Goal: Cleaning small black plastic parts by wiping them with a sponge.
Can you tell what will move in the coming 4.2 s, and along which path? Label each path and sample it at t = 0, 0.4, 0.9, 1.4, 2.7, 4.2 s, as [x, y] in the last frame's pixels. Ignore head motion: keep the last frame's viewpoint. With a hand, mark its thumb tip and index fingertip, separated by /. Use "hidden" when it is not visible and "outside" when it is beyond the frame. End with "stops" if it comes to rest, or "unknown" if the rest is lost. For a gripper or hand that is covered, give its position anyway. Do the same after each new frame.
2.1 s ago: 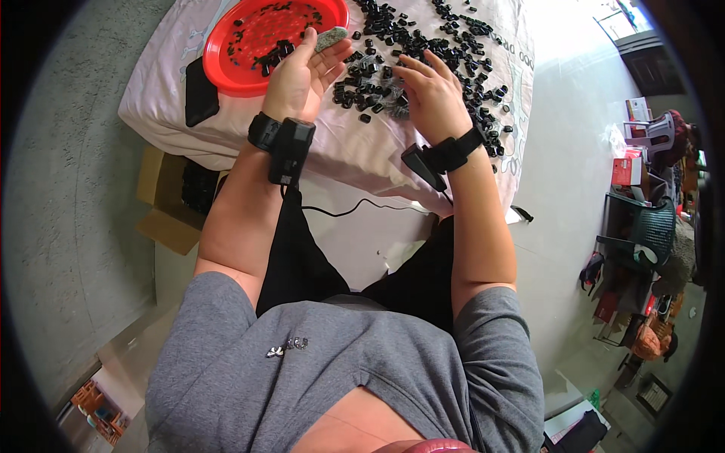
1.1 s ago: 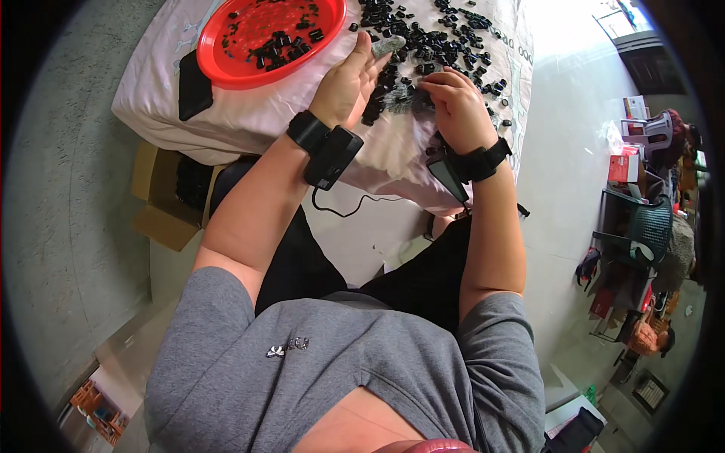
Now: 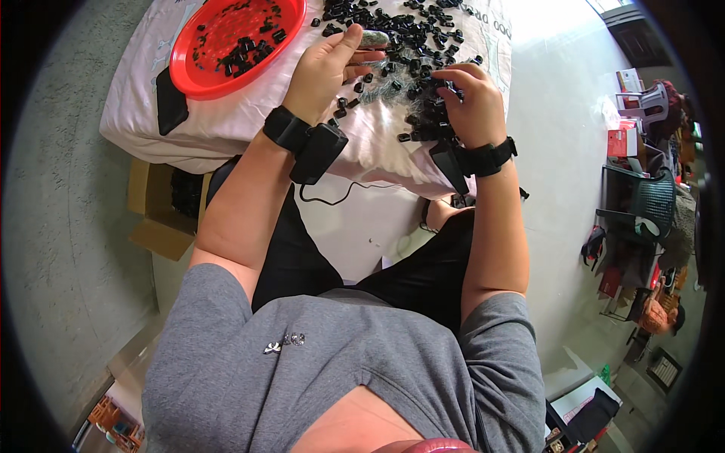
small black plastic part: hidden hidden hidden hidden [399, 74] [371, 48]
left hand: [357, 28]/[378, 41] [377, 45]/[388, 54] [381, 58]/[389, 56] [368, 56]/[378, 47] [389, 73]/[396, 63] [358, 48]/[364, 41]
right hand: [441, 88]/[436, 76] [424, 85]/[424, 79] [416, 82]/[415, 72] [410, 94]/[409, 90] [414, 80]/[412, 70] [406, 85]/[403, 75]

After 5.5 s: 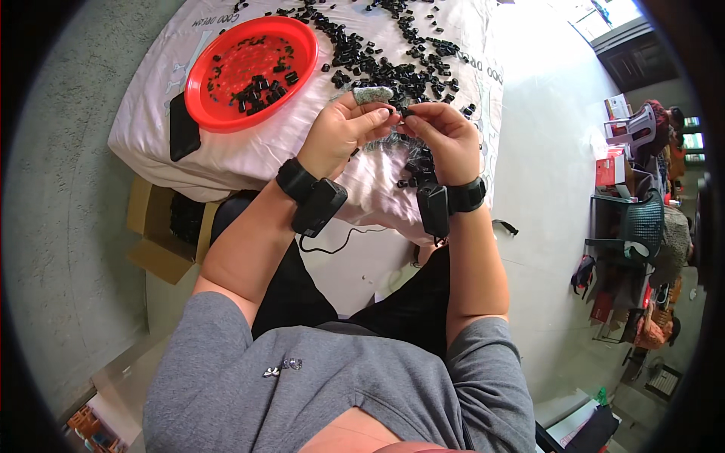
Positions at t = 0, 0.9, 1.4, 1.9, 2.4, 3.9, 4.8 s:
small black plastic part: [403, 112] [400, 113] [400, 112] [400, 114] [393, 113] [392, 123] [400, 121]
left hand: [382, 111]/[387, 101] [387, 118]/[391, 107] [379, 113]/[387, 112] [382, 109]/[392, 111] [372, 112]/[399, 117] [368, 126]/[403, 111] [387, 132]/[399, 130]
right hand: [412, 118]/[410, 110] [406, 123]/[405, 113] [406, 119]/[403, 108] [408, 121]/[404, 111] [403, 123]/[399, 104] [389, 130]/[401, 82] [374, 138]/[394, 91]

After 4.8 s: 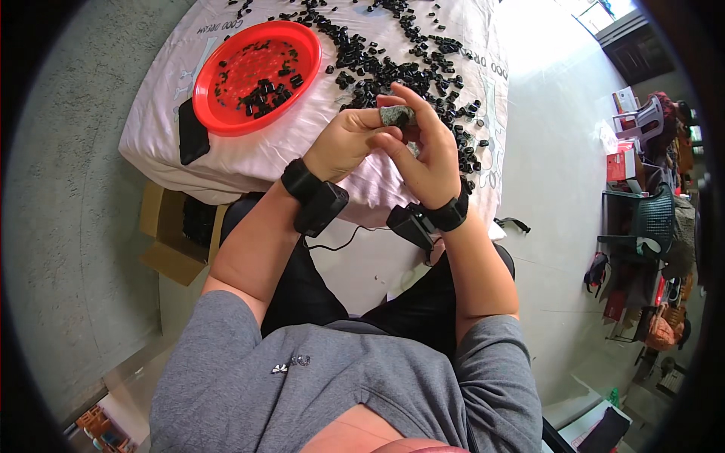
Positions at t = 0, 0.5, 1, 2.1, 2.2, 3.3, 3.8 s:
small black plastic part: hidden hidden hidden [460, 108] [458, 109] [396, 112] [368, 107]
left hand: [391, 131]/[403, 128] [359, 80]/[392, 93] [285, 66]/[315, 60] [387, 110]/[391, 127] [386, 110]/[390, 127] [387, 112]/[392, 113] [365, 103]/[368, 98]
right hand: [376, 136]/[395, 89] [399, 124]/[408, 89] [427, 115]/[426, 102] [467, 110]/[464, 100] [466, 111]/[463, 102] [402, 114]/[399, 109] [416, 140]/[417, 134]

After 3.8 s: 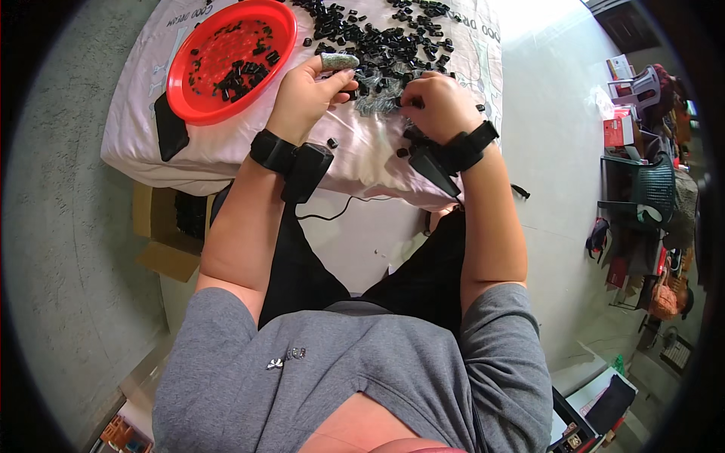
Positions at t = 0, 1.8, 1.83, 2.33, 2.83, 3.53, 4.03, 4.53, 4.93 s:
small black plastic part: [353, 77] [378, 68] [377, 68] [376, 76] [377, 78] hidden hidden hidden hidden
left hand: [350, 74]/[353, 68] [364, 75]/[374, 66] [363, 75]/[374, 64] [364, 81]/[373, 68] [365, 78]/[374, 62] [335, 72]/[335, 59] [360, 115]/[359, 115] [392, 116]/[397, 115] [378, 89]/[386, 93]
right hand: [408, 109]/[408, 102] [406, 69]/[409, 67] [406, 70]/[410, 68] [406, 77]/[401, 67] [399, 82]/[394, 54] [459, 65]/[449, 53] [448, 71]/[439, 66] [458, 66]/[455, 61] [447, 58]/[439, 50]

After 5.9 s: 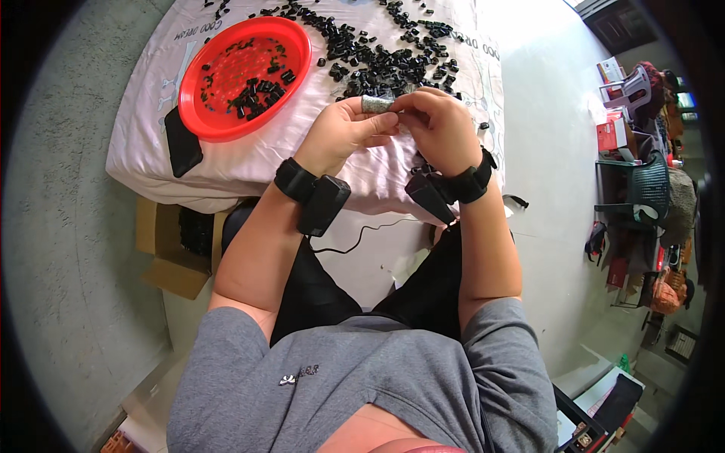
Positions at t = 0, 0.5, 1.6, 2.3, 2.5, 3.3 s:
left hand: [390, 118]/[394, 113] [381, 113]/[389, 109] [375, 100]/[387, 107] [380, 102]/[390, 105] stops

